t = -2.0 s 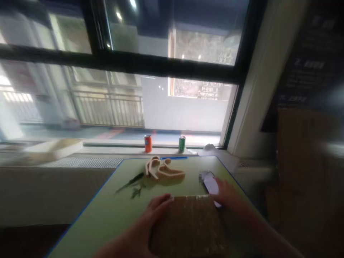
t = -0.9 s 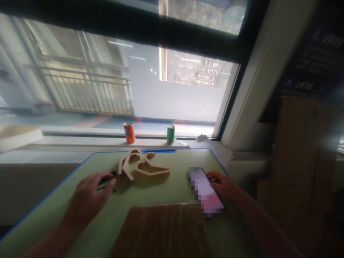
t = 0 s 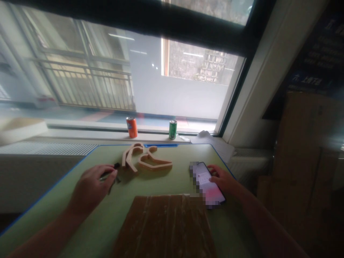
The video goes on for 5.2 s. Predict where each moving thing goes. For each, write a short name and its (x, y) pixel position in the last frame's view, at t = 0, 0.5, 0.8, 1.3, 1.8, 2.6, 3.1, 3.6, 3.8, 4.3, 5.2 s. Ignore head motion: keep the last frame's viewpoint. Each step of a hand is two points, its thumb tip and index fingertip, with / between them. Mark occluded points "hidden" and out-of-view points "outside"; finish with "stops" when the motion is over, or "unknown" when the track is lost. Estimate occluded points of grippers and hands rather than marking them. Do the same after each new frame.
right hand: (211, 179)/(208, 169) (214, 178)/(209, 170) (213, 178)/(209, 171) (213, 175)/(210, 170) (211, 174)/(207, 171) (215, 187)/(207, 168) (215, 196)/(207, 170) (222, 201)/(208, 173) (223, 202)/(208, 174) (222, 203)/(207, 174) (214, 189)/(208, 170)

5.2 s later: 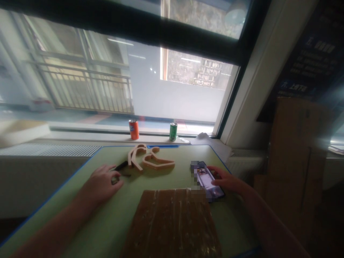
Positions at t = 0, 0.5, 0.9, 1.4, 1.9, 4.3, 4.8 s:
left hand: (121, 181)/(119, 176) (120, 182)/(116, 183) (121, 179)/(119, 177) (122, 175)/(121, 172) (124, 177)/(124, 173) unknown

